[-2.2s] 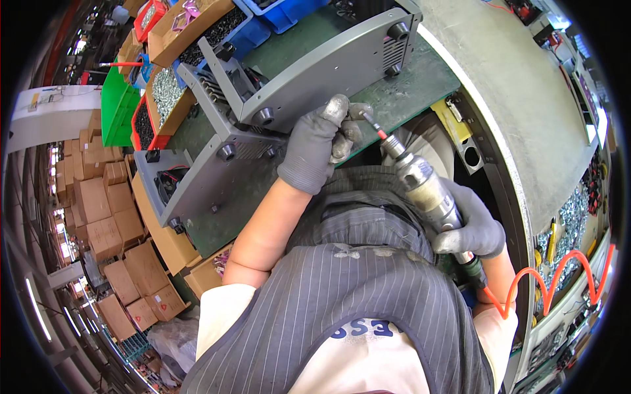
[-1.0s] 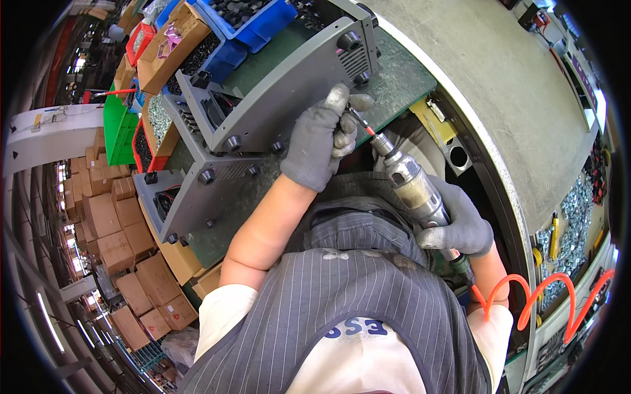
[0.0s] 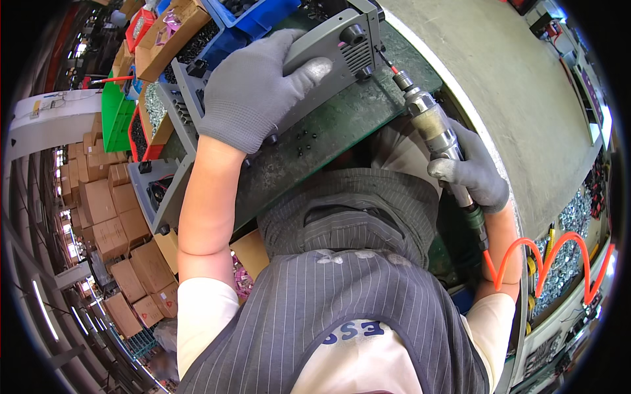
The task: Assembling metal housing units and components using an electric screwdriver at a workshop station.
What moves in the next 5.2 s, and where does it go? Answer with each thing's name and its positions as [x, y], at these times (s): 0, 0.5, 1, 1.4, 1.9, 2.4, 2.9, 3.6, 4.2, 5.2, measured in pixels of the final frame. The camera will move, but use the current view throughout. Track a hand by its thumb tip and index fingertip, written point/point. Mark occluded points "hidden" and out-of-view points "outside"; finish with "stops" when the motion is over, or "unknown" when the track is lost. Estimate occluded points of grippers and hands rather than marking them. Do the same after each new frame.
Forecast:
pneumatic screwdriver with orange hose: [438, 140] [434, 132] [424, 163] [395, 195] [398, 202] [418, 191] [444, 124] [450, 137] [388, 209] [395, 200]
gray metal housing: [296, 74] [293, 82] [283, 83] [283, 83] [283, 83] [283, 83] [286, 80] [279, 85] stops
left hand: [324, 57]/[297, 33] [330, 65]/[299, 58] [315, 109]/[300, 82] [320, 132]/[314, 120] [324, 115]/[341, 120] [353, 106]/[358, 104] [331, 45]/[311, 30] [321, 91]/[314, 65] [309, 130]/[318, 127] [308, 108]/[328, 109]
right hand: [440, 170]/[426, 127] [429, 160]/[423, 119] [418, 204]/[416, 155] [390, 238]/[390, 183] [399, 251]/[391, 188] [427, 240]/[404, 178] [445, 166]/[430, 117] [450, 177]/[440, 123] [393, 254]/[382, 195] [403, 246]/[385, 190]

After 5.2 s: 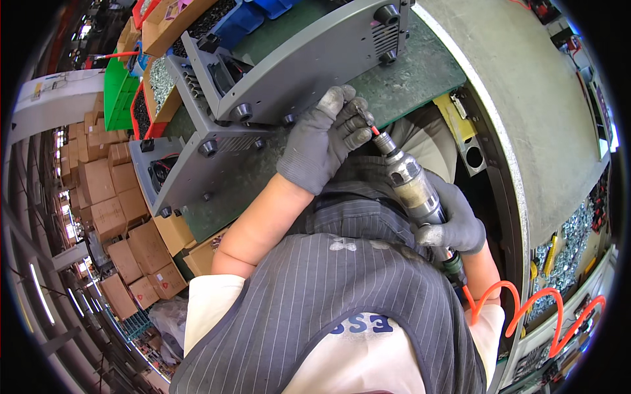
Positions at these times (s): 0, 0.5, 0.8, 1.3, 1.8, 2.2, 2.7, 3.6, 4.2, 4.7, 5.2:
pneumatic screwdriver with orange hose: [416, 193] [410, 192] [419, 198] [452, 134] [447, 125] [447, 121] [416, 173] [357, 228] [335, 234] [315, 202] [304, 202]
left hand: [332, 89]/[351, 93] [342, 92]/[361, 97] [344, 101]/[364, 100] [334, 63]/[331, 33] [327, 72]/[331, 52] [330, 70]/[326, 61] [325, 141]/[320, 122] [268, 145]/[291, 153] [256, 160]/[273, 167] [204, 169]/[181, 154] [222, 156]/[197, 155]
right hand: [423, 241]/[404, 182] [408, 241]/[403, 179] [440, 245]/[401, 195] [446, 159]/[442, 123] [444, 149]/[439, 118] [440, 150]/[439, 112] [410, 205]/[412, 161] [357, 273]/[352, 220] [332, 274]/[333, 219] [309, 236]/[312, 191] [300, 228]/[303, 195]

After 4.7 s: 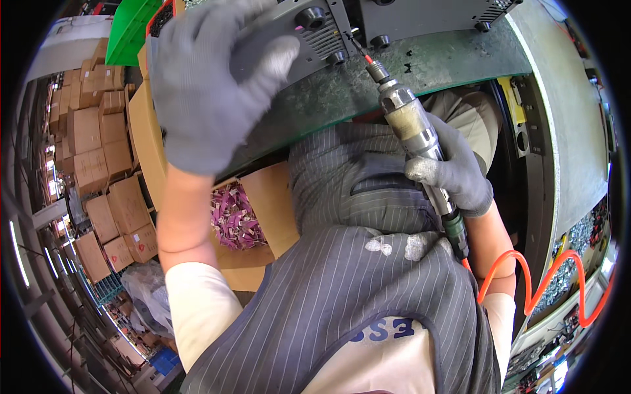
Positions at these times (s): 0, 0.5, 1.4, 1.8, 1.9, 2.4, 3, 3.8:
pneumatic screwdriver with orange hose: [415, 133] [411, 127] [480, 157] [476, 158] [475, 159] [440, 166] [437, 181] [426, 130]
gray metal housing: [258, 54] [263, 70] [253, 61] [253, 61] [253, 61] [253, 61] [253, 61] [247, 55]
left hand: [296, 41]/[271, 8] [332, 32]/[273, 34] [405, 79]/[414, 67] [408, 63]/[414, 56] [391, 59]/[397, 54] [352, 63]/[374, 68] [341, 74]/[355, 81] [305, 7]/[281, 19]
right hand: [409, 172]/[402, 123] [411, 155]/[396, 124] [483, 195]/[467, 145] [484, 192]/[461, 145] [483, 196]/[458, 146] [450, 216]/[421, 159] [466, 238]/[412, 175] [432, 173]/[402, 118]

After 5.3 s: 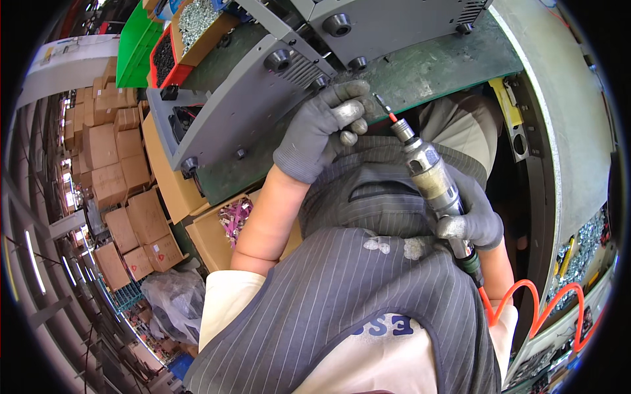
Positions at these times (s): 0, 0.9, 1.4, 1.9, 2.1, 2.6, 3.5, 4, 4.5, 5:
pneumatic screwdriver with orange hose: [437, 187] [414, 193] [391, 150] [366, 167] [402, 174] [392, 152] [386, 150] [384, 151] [393, 155] [440, 144]
gray metal housing: [235, 103] [235, 103] [246, 98] [245, 105] [240, 112] [250, 106] [243, 110] [244, 110] [247, 109] [241, 102]
left hand: [354, 100]/[366, 94] [339, 104]/[348, 117] [272, 81]/[252, 53] [277, 89]/[270, 62] [272, 91]/[280, 63] [269, 77]/[295, 67] [278, 66]/[308, 59] [270, 64]/[302, 59] [272, 75]/[290, 52] [369, 108]/[373, 94]
right hand: [444, 231]/[421, 174] [422, 241]/[397, 193] [386, 171]/[379, 149] [363, 186]/[361, 167] [391, 204]/[386, 161] [378, 181]/[380, 141] [379, 170]/[372, 147] [373, 165]/[370, 145] [385, 174]/[383, 148] [437, 160]/[430, 136]

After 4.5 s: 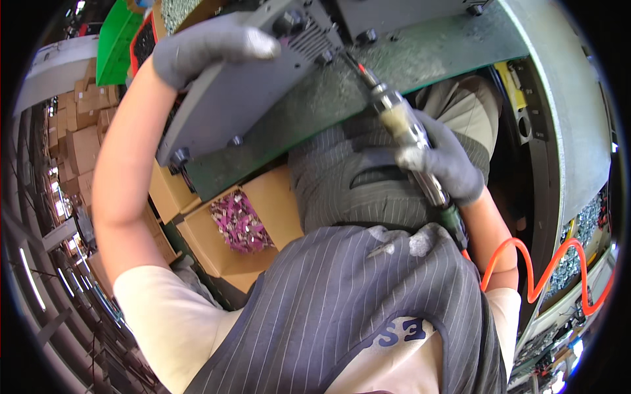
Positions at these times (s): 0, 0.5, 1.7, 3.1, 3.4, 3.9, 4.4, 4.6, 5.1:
pneumatic screwdriver with orange hose: [406, 136] [458, 125] [478, 152] [568, 146] stops
gray metal housing: [409, 14] [409, 14] [409, 14] outside hidden hidden hidden hidden hidden
gray metal housing: [242, 89] [234, 82] [234, 82] [201, 90] outside hidden hidden hidden hidden
left hand: [277, 44]/[290, 25] [384, 85]/[389, 70] [131, 47]/[128, 48] [65, 124]/[101, 84] unknown
right hand: [404, 157]/[396, 129] [456, 141]/[443, 117] [496, 181]/[469, 138] unknown

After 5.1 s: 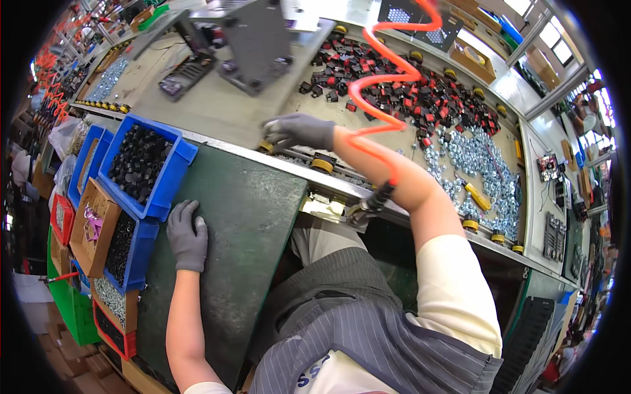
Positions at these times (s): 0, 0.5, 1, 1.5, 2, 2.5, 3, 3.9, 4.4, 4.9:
gray conveyor pallet board: [222, 89] [192, 44] [192, 44] [192, 44] [192, 44] [192, 44] [192, 44] hidden hidden hidden
gray conveyor pallet board: [547, 197] [547, 197] [547, 197] [547, 197] [546, 200] [547, 202] [523, 183] [388, 113] [316, 104] [309, 95]
left hand: [199, 221]/[194, 204] [220, 183]/[217, 165] [353, 120]/[360, 100] [371, 146]/[380, 137] [355, 145]/[364, 144] [246, 180]/[256, 166] [208, 215]/[209, 197] [159, 328]/[146, 317] [140, 331]/[123, 325] [93, 222]/[90, 238]
right hand: [274, 129]/[262, 130] [408, 148]/[402, 135] [413, 158]/[398, 144] [405, 163]/[400, 154] [511, 186]/[511, 188] [525, 224]/[529, 217] [489, 200]/[492, 191] [474, 181]/[477, 170] [408, 149]/[404, 136] [396, 144]/[392, 130]

